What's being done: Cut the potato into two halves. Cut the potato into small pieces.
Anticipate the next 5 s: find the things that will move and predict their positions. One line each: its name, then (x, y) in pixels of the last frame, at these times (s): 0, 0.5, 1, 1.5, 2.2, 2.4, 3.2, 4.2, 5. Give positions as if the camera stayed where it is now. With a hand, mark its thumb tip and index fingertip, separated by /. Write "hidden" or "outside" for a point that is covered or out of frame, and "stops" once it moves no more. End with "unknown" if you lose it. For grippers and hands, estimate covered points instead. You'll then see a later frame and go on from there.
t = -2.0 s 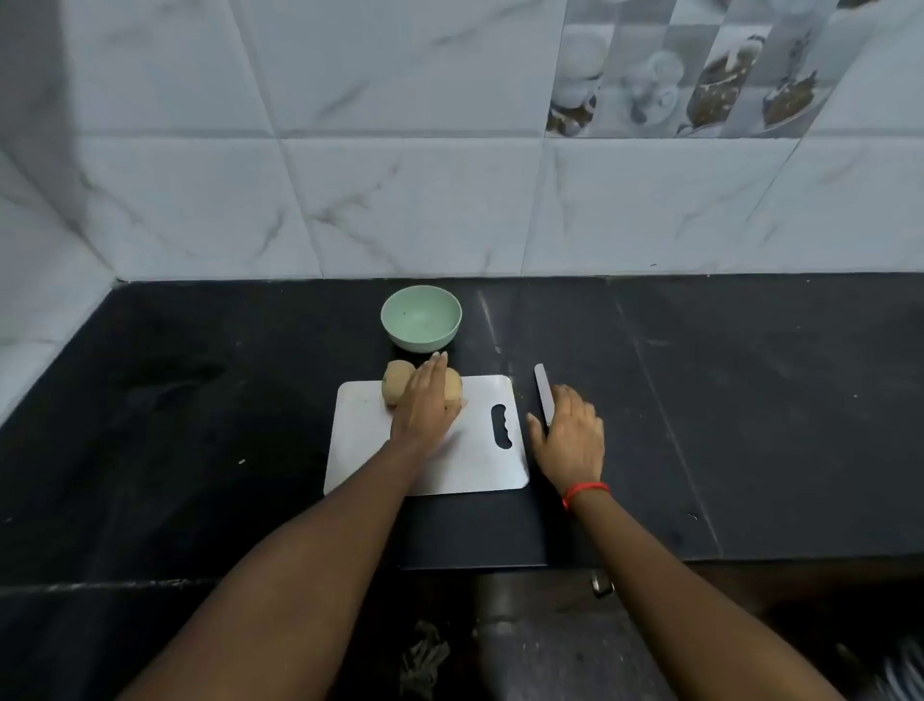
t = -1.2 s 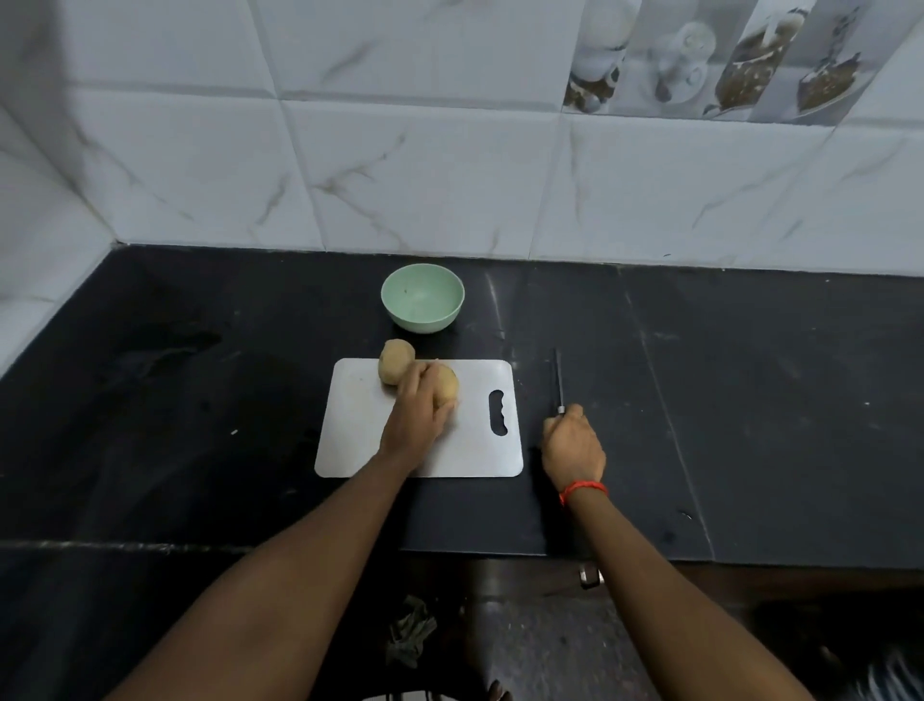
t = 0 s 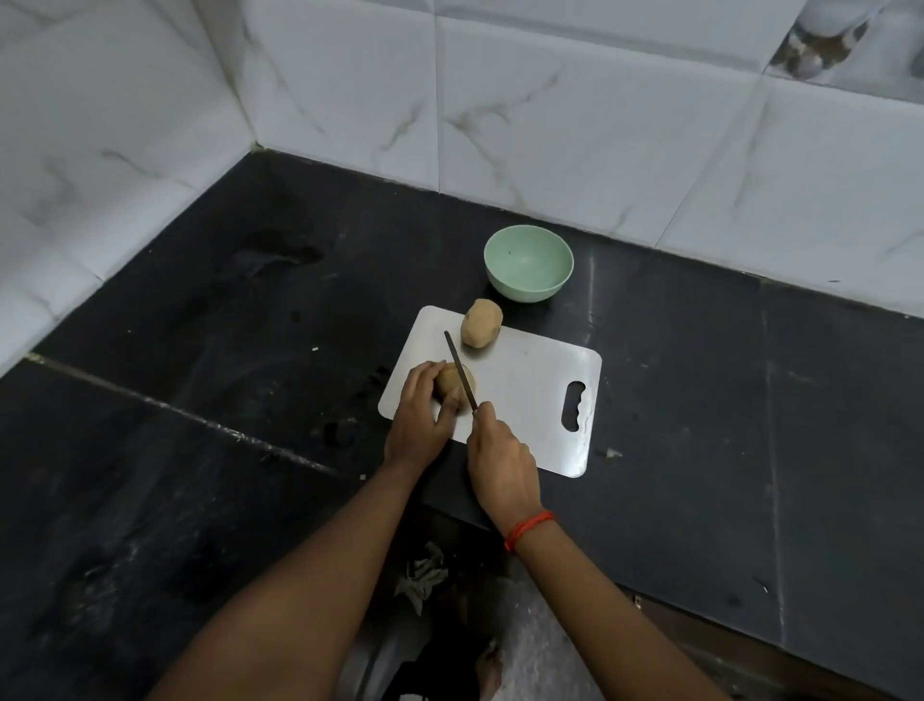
kitchen knife with black handle: (465, 382) (472, 399) (454, 360) (453, 363) (478, 431) (512, 375) (497, 345) (499, 349) (482, 356)
yellow-brown potato: (453, 383) (454, 384) (452, 380) (455, 383) (440, 380) (439, 384) (417, 388) (446, 389) (444, 384)
potato half: hidden hidden hidden hidden (473, 381) (473, 381) (484, 381) (552, 359) (552, 359)
left hand: (455, 388)/(444, 366) (453, 386)/(445, 363) (456, 386)/(447, 363) (451, 393)/(443, 365) (446, 383)/(434, 364) (440, 384)/(432, 363) (425, 383)/(411, 358) (464, 389)/(455, 363) (451, 392)/(436, 365)
right hand: (479, 427)/(479, 427) (487, 442)/(487, 433) (462, 402)/(462, 368) (470, 416)/(458, 391) (486, 484)/(490, 479) (506, 409)/(519, 404) (488, 392)/(498, 375) (510, 384)/(511, 379) (498, 391)/(496, 378)

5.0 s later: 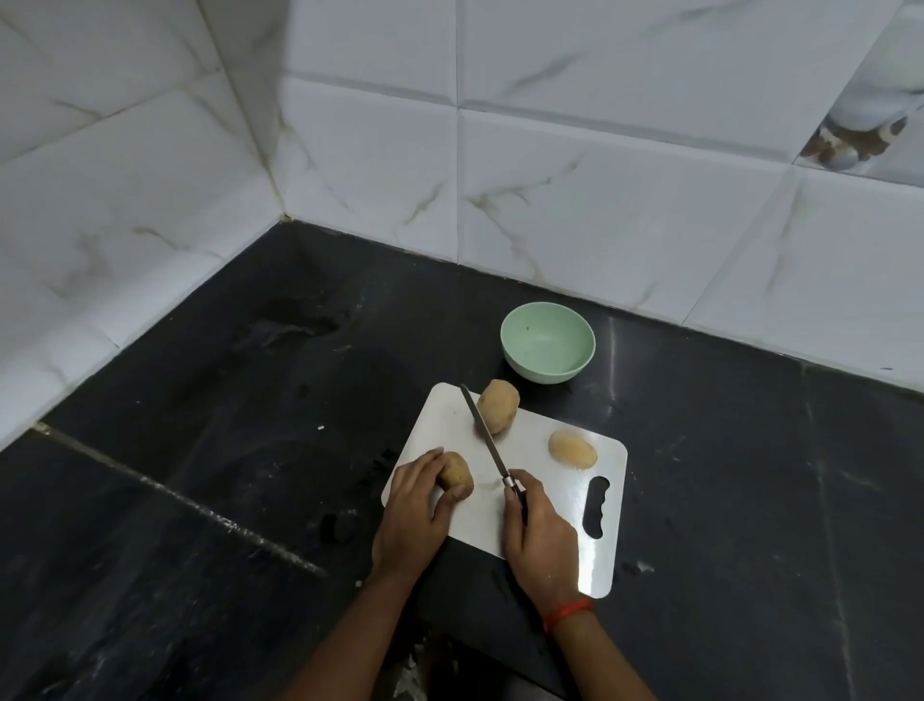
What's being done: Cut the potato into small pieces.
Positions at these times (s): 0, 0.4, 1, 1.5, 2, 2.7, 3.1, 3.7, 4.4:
kitchen knife with black handle: (495, 452) (475, 468) (467, 469) (458, 449) (482, 524) (466, 479) (457, 465) (458, 488) (461, 494)
left hand: (461, 485)/(446, 452) (459, 482)/(448, 456) (457, 482)/(448, 452) (457, 483)/(449, 458) (452, 484)/(445, 463) (451, 481)/(440, 454) (448, 481)/(440, 452) (443, 481)/(438, 454) (440, 479)/(437, 461)
right hand: (512, 491)/(511, 474) (483, 509)/(481, 504) (482, 512)/(484, 494) (470, 493)/(469, 475) (504, 580)/(501, 562) (476, 523)/(481, 525) (468, 508)/(470, 491) (478, 542)/(474, 520) (471, 534)/(476, 542)

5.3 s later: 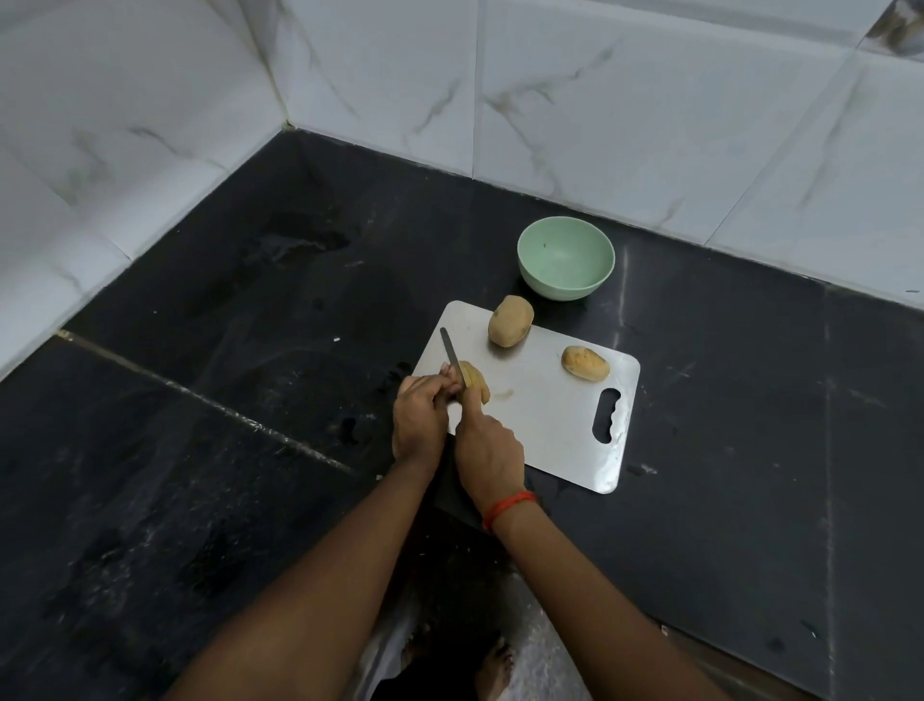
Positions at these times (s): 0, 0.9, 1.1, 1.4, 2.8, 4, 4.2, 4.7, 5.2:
kitchen knife with black handle: (456, 370) (554, 366) (553, 363) (544, 367) (546, 364) (479, 391) (479, 393) (576, 377) (619, 376)
yellow-brown potato: (468, 383) (467, 383) (467, 383) (467, 381) (464, 390) (461, 394) (461, 394) (465, 390) (464, 354)
left hand: (447, 385)/(452, 386) (477, 401)/(442, 353) (485, 416)/(447, 347) (486, 394)/(475, 359) (476, 405)/(460, 377) (469, 402)/(460, 385) (469, 401)/(459, 386) (471, 404)/(462, 378) (497, 359)/(495, 337)
right hand: (474, 420)/(469, 393) (561, 403)/(562, 406) (563, 396)/(564, 401) (555, 397)/(556, 398) (557, 398)/(559, 396) (495, 427)/(504, 432) (497, 426)/(504, 434) (583, 417)/(582, 424) (614, 417)/(612, 419)

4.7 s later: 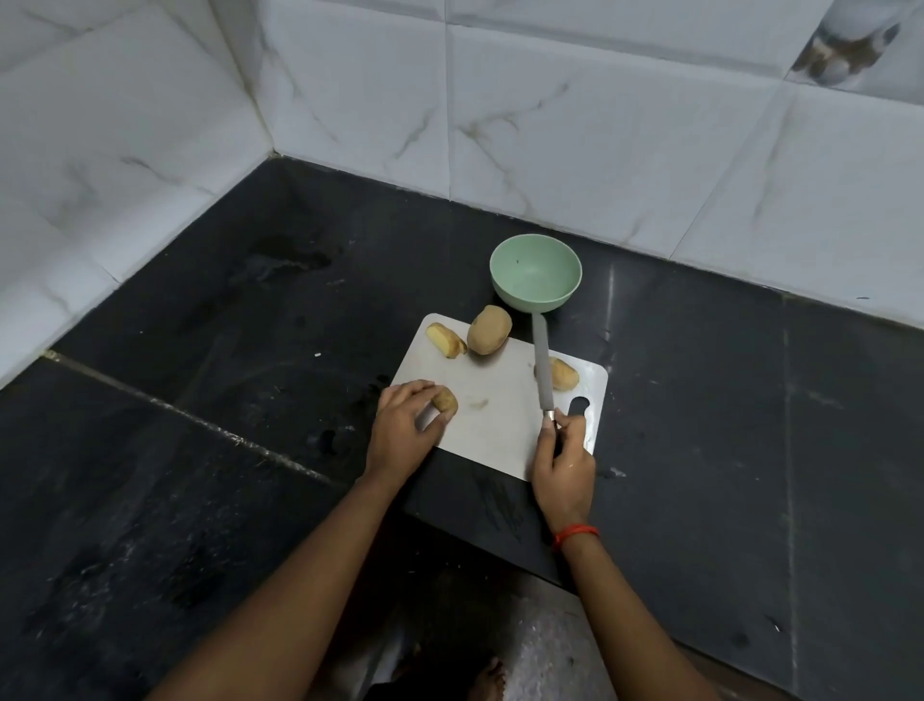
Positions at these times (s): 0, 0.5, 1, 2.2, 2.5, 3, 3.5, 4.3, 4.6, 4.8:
kitchen knife with black handle: (544, 384) (584, 382) (584, 384) (535, 411) (529, 403) (524, 382) (530, 464) (525, 409) (519, 384) (516, 403)
yellow-brown potato: (442, 400) (440, 366) (427, 357) stops
potato half: (557, 374) (557, 374) (529, 381) (513, 403) stops
left hand: (447, 413)/(438, 388) (470, 370)/(469, 348) (546, 393)/(534, 360) (516, 410)/(512, 382) (512, 406)/(510, 382) (509, 404)/(511, 384) (506, 408)/(505, 391) stops
right hand: (551, 422)/(551, 429) (580, 421)/(578, 423) (581, 421)/(582, 421) (541, 445)/(542, 454) (528, 469)/(534, 442) (530, 423)/(529, 392) (532, 536)/(540, 519) (529, 462)/(530, 449) (527, 431)/(527, 388) (528, 453)/(522, 415)

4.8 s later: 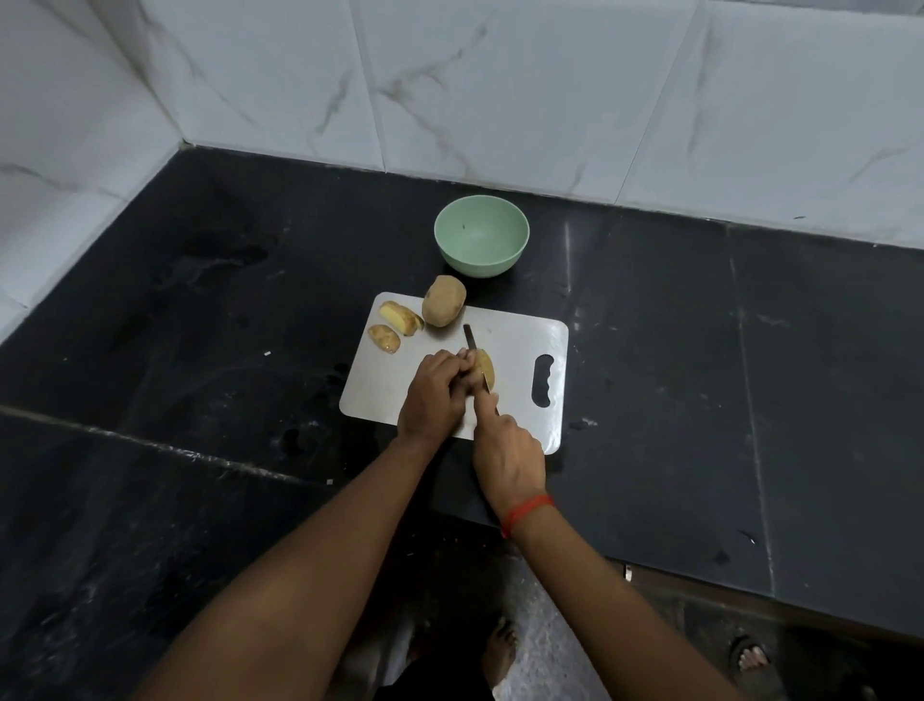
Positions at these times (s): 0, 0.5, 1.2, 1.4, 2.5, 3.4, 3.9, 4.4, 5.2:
kitchen knife with black handle: (479, 370) (504, 429) (480, 367) (474, 351) (543, 358) (535, 360) (531, 360) (532, 359) (451, 387)
yellow-brown potato: (384, 338) (384, 338) (384, 338) (384, 338) (384, 338) (384, 338) (384, 338) (420, 376) (426, 388)
potato half: (478, 371) (475, 372) (478, 370) (478, 369) (475, 371) (497, 322) stops
left hand: (467, 372)/(468, 367) (466, 378)/(466, 365) (467, 371)/(466, 372) (464, 366)/(468, 371) (496, 401)/(479, 334) (487, 340)/(477, 315) (381, 356)/(373, 331) (421, 386)/(414, 376) (424, 396)/(418, 381)
right hand: (498, 418)/(487, 381) (506, 480)/(511, 473) (495, 420)/(491, 388) (486, 401)/(480, 362) (544, 402)/(548, 408) (539, 399)/(542, 406) (536, 401)/(540, 408) (536, 399)/(540, 407) (463, 420)/(467, 428)

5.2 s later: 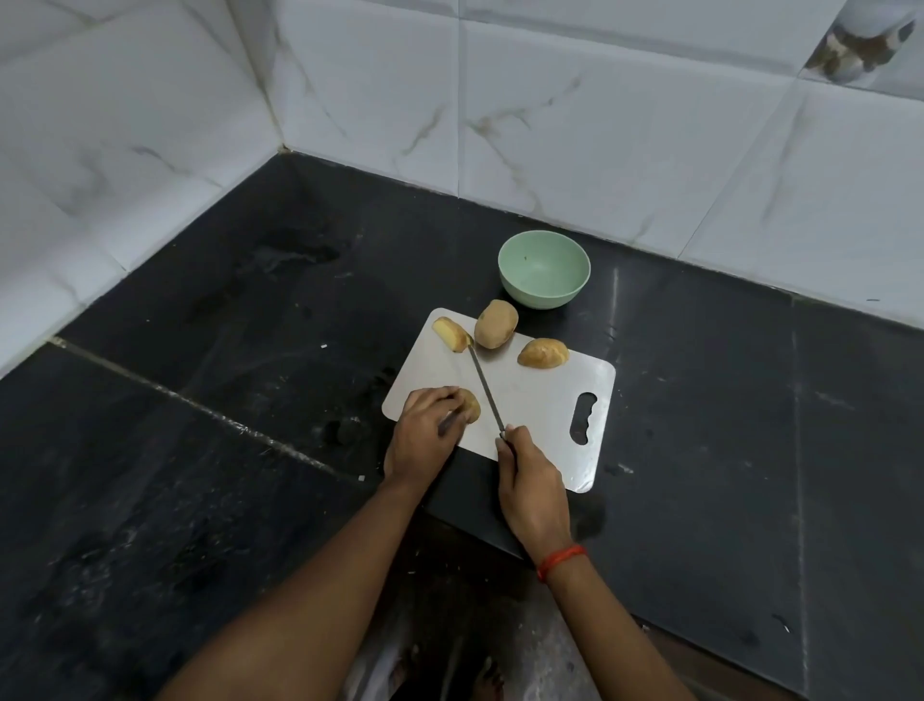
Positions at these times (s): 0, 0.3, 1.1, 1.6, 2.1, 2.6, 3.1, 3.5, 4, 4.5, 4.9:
kitchen knife with black handle: (494, 408) (476, 405) (479, 405) (472, 396) (508, 439) (538, 395) (528, 398) (496, 422) (514, 447) (489, 425) (512, 440)
left hand: (464, 413)/(460, 397) (465, 414)/(460, 398) (466, 412)/(463, 402) (465, 412)/(463, 403) (457, 411)/(457, 393) (435, 378)/(441, 361) (477, 406)/(468, 404) (479, 407)/(473, 407) (477, 408)/(471, 403) (475, 409)/(472, 409) (472, 413)/(469, 405)
right hand: (501, 442)/(503, 450) (491, 440)/(501, 452) (493, 439)/(501, 450) (487, 429)/(485, 416) (526, 479)/(532, 487) (552, 431)/(549, 432) (540, 433)/(541, 436) (511, 454)/(520, 467) (524, 506)/(532, 505) (505, 476)/(507, 470) (521, 486)/(527, 494)

